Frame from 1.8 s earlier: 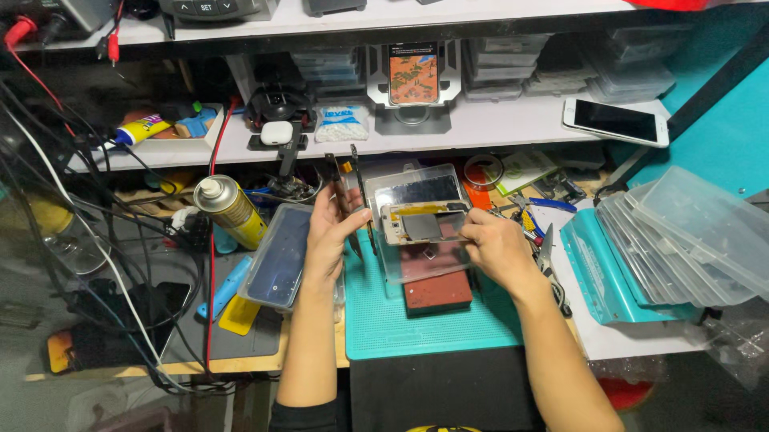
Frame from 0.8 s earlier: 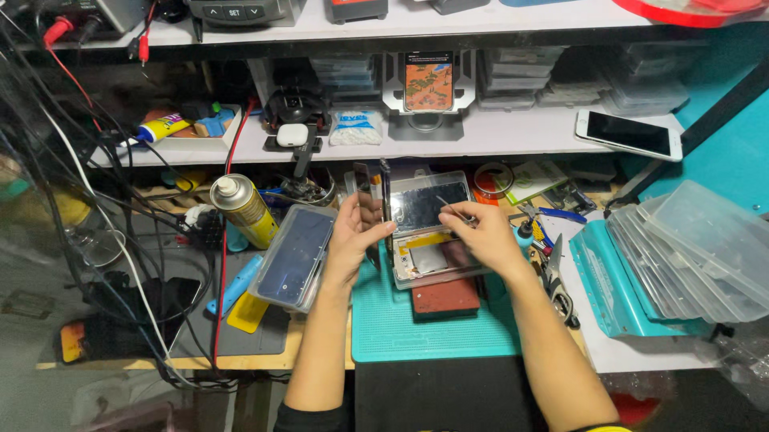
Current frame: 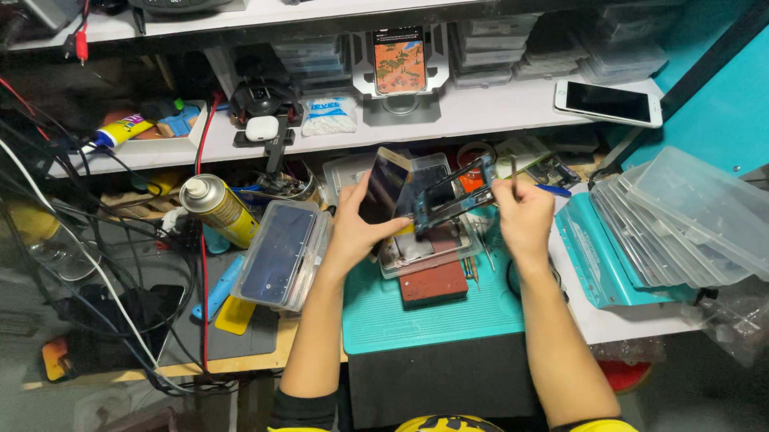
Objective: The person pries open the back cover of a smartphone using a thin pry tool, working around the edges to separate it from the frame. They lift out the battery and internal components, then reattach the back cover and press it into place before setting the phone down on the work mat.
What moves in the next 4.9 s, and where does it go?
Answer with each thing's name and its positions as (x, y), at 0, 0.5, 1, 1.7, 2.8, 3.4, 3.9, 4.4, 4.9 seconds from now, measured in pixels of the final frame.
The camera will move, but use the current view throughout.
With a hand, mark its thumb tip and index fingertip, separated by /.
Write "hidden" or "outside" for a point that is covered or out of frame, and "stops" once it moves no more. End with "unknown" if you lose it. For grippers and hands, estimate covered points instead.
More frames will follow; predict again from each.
metal tweezers: (514, 175) (566, 182) (547, 181) (477, 224) (493, 221) (481, 226) stops
phone frame with blue circuit board: (454, 194) (494, 163) (482, 175) (423, 237) hidden hidden hidden hidden hidden
phone screen with gold bezel: (386, 188) (431, 231) (385, 210) (381, 199) (433, 231) (432, 231) (435, 233) (436, 234) (418, 241)
left hand: (407, 224)/(369, 170) (429, 257)/(422, 219) (386, 237)/(376, 206) (388, 222)/(377, 193) (431, 263)/(425, 224) (431, 256)/(425, 225) (432, 255)/(429, 234) (431, 261)/(426, 234) (405, 212)/(394, 186)
right hand: (499, 181)/(495, 190) (539, 181)/(536, 184) (527, 185)/(520, 190) (466, 223)/(466, 221) (479, 214)/(483, 209) (470, 225)/(475, 226) (471, 233)/(479, 239) (465, 239)/(476, 238) (465, 226)/(475, 230)

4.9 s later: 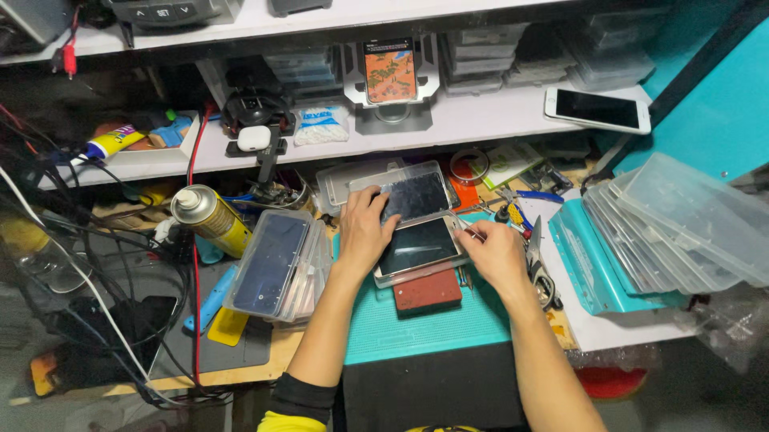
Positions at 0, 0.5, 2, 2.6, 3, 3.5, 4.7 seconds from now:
metal tweezers: (473, 233) (450, 209) (467, 226) (433, 231) (436, 226) (432, 235) (503, 197)
gold phone back cover with black inside: (408, 197) (404, 198) (429, 218) (408, 225) (410, 226) (404, 250) (418, 242)
left hand: (398, 219)/(387, 194) (394, 213)/(385, 184) (363, 253)/(359, 232) (362, 222)/(351, 202) (358, 212)/(347, 193) (377, 249)/(358, 227) (377, 213)/(364, 196)
right hand: (458, 233)/(469, 237) (444, 214)/(453, 216) (460, 252)/(458, 218) (439, 254)/(431, 228) (442, 250)/(432, 228) (445, 267)/(434, 243) (483, 206)/(475, 195)

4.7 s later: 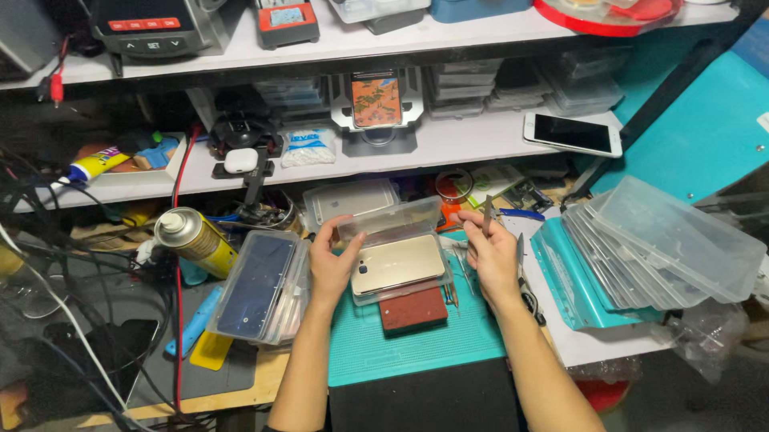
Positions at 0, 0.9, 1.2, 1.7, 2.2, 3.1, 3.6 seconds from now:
metal tweezers: (487, 217) (456, 253) (461, 253) (457, 246) (415, 238) (436, 246) (443, 252)
gold phone back cover with black inside: (398, 264) (398, 264) (408, 261) (401, 261) (335, 258) (250, 287) (250, 287)
clear hinged plastic box: (395, 252) (409, 261) (410, 260) (406, 260) (343, 257) (253, 288) (253, 288)
clear plastic box with silver phone: (351, 202) (351, 202) (351, 202) (351, 202) (351, 202) (351, 202) (368, 212)
left hand: (364, 233)/(351, 216) (408, 302)/(389, 278) (411, 299)/(393, 270) (391, 304)/(371, 235) (343, 308)/(293, 250) (361, 227)/(352, 186) (379, 249)/(363, 197)
right hand: (467, 226)/(460, 214) (438, 269)/(448, 242) (448, 261)/(453, 243) (448, 258)/(447, 268) (400, 244)/(397, 251) (444, 258)/(447, 254) (438, 257)/(440, 254)

